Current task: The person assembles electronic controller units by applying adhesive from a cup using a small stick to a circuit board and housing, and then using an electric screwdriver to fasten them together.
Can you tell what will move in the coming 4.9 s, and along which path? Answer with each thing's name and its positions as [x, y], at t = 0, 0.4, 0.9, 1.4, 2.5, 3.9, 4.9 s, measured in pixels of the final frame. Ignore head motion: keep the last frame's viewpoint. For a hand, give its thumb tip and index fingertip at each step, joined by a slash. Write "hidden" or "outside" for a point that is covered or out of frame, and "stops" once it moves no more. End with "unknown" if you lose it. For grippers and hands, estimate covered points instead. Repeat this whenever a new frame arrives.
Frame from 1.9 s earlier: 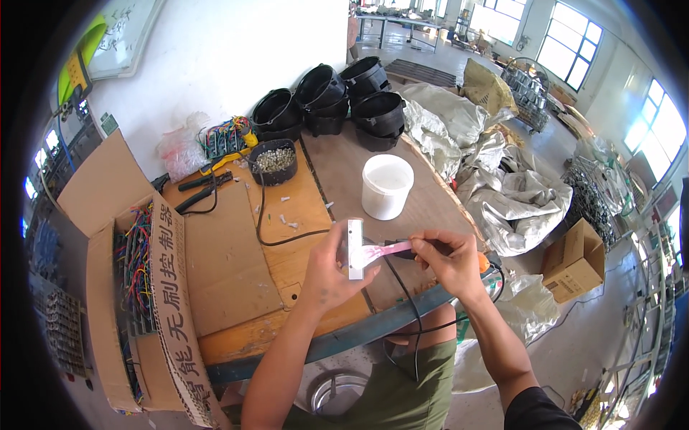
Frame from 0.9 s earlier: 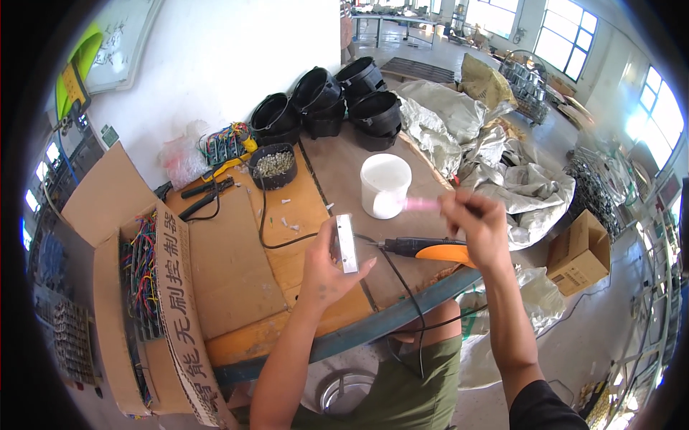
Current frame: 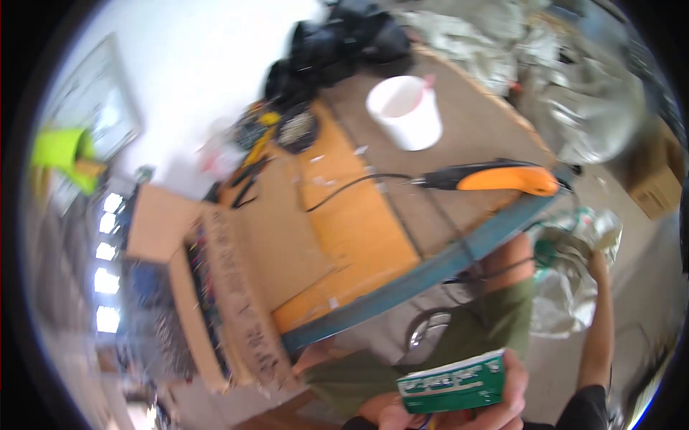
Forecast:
green circuit board with wires and heat sink: [452, 385] [424, 384] outside [315, 345] [324, 335] [362, 263] [366, 270]
round dark metal housing: hidden hidden [604, 259] [503, 207] [332, 294] [355, 277] [364, 268]
left hand: [390, 428]/[512, 393] outside/[478, 386] outside [358, 362]/[314, 312] [357, 357]/[327, 301] [395, 316]/[314, 269] [403, 282]/[322, 251]
right hand: [589, 256]/[590, 252] [552, 287]/[553, 282] [601, 262]/[609, 258] [545, 212]/[497, 190] [365, 373]/[349, 342] [356, 257]/[364, 250] [362, 259]/[374, 253]

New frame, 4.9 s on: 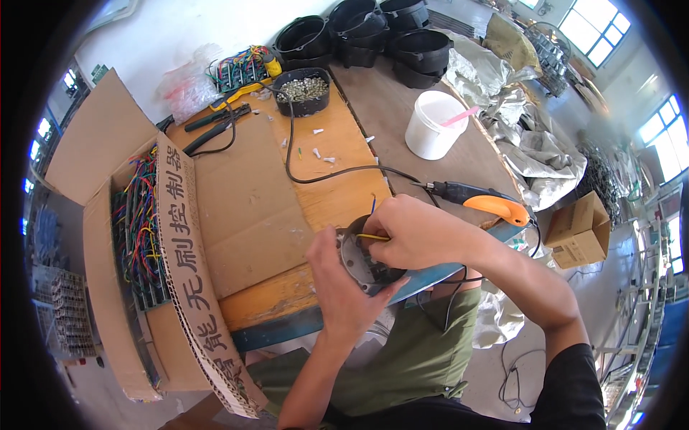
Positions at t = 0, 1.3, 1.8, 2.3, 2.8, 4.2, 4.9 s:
orange and black electric screwdriver: [479, 201] [477, 195] [565, 205] [592, 327] [560, 327] [520, 304] [477, 179]
left hand: [401, 277]/[332, 228] [303, 84]/[305, 85] [279, 59]/[281, 59] [374, 333]/[390, 335] [396, 350]/[407, 344] [402, 345]/[396, 324] [399, 298]/[344, 269]
right hand: [376, 246]/[382, 242] [477, 177]/[462, 203] [588, 188]/[567, 166] [613, 364]/[610, 237] [585, 346]/[579, 289] [585, 293]/[572, 260] [471, 184]/[450, 144]

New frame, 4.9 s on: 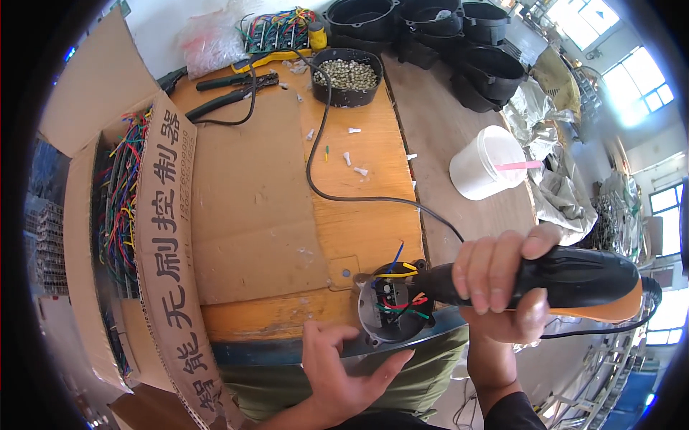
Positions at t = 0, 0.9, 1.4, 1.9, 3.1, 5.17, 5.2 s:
round dark metal housing: [394, 304] [378, 304] [370, 305] [388, 303] [395, 299] stops
orange and black electric screwdriver: [538, 282] [503, 296] [498, 302] [559, 350] [542, 382] [523, 410] [524, 413]
left hand: [401, 351]/[353, 316] [396, 315]/[361, 274] [401, 308]/[363, 275] [396, 313]/[357, 277] [355, 364]/[374, 360] [350, 358]/[378, 363] [351, 358]/[378, 361]
right hand: [544, 312]/[532, 239] [387, 302]/[419, 270] [376, 315]/[387, 268] [458, 380]/[503, 321] [564, 406]/[573, 360] [553, 429]/[564, 388] outside/[563, 392]

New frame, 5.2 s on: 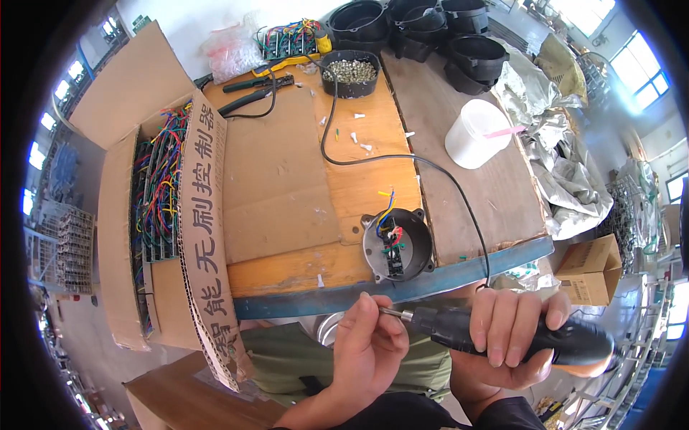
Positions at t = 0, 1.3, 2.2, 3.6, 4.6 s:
green circuit board with wires and heat sink: [392, 249] [392, 249] [388, 250] [346, 398] hidden
round dark metal housing: [397, 245] [397, 245] [389, 249] [344, 402] outside
orange and black electric screwdriver: [517, 334] [507, 244] [484, 295] outside hidden
left hand: [357, 298]/[381, 299] [407, 300]/[348, 231] [403, 282]/[353, 230] [374, 409]/[311, 374] outside
right hand: [551, 361]/[556, 311] [503, 262]/[505, 218] [389, 273]/[403, 248] outside [589, 234]/[572, 248]

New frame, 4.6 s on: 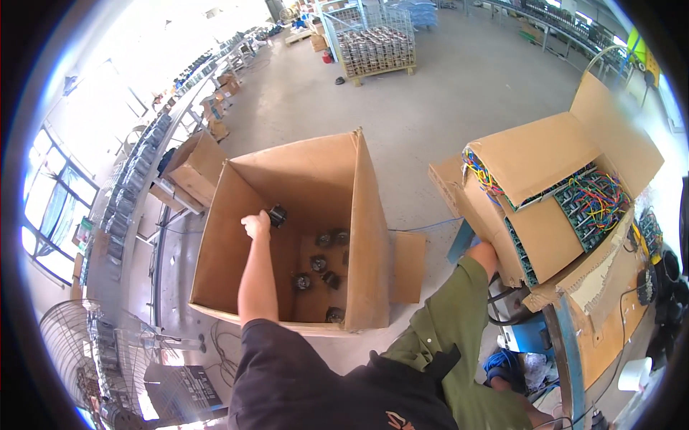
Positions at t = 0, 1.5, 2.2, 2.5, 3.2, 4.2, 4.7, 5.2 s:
green circuit board with wires and heat sink: hidden hidden [606, 214] [602, 212] [627, 249] [655, 292] [631, 350] [619, 359]
left hand: [266, 207]/[256, 217] [589, 237]/[592, 221] [587, 217]/[595, 188] [583, 216]/[593, 191] [583, 222]/[594, 199] [621, 274]/[658, 245] [621, 345]/[618, 344] [597, 360]/[601, 357]

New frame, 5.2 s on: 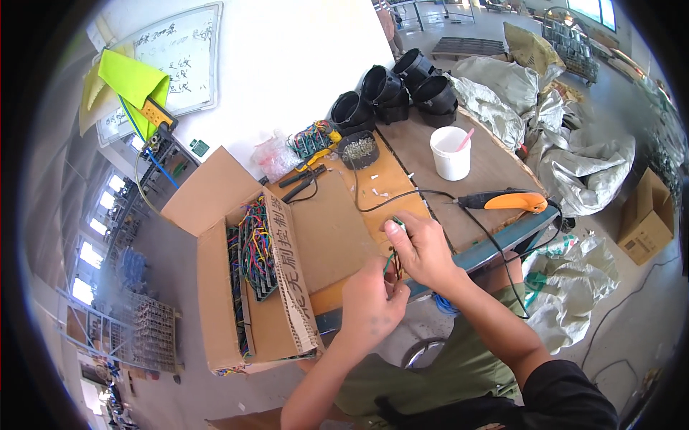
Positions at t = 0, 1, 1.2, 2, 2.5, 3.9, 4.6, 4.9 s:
pink plastic applicator spoon: [465, 140] [465, 140] [465, 140] [465, 140] [463, 146] [453, 187] [435, 224] [437, 222]
green circuit board with wires and heat sink: [397, 245] [429, 261] [434, 264] [441, 256] [412, 253] [416, 205] [400, 239] [401, 244]
left hand: [394, 282]/[391, 274] [412, 274]/[411, 293] [405, 279]/[403, 288] [401, 246]/[428, 239] [403, 235]/[402, 237] [403, 199]/[417, 195] [385, 229]/[401, 229] [382, 233]/[399, 235]
right hand: [386, 223]/[395, 233] [425, 227]/[407, 266] [431, 225]/[404, 260] [450, 223]/[420, 241] [463, 130]/[472, 129] [479, 175]/[473, 174] [460, 217]/[455, 218] [458, 209]/[454, 213]

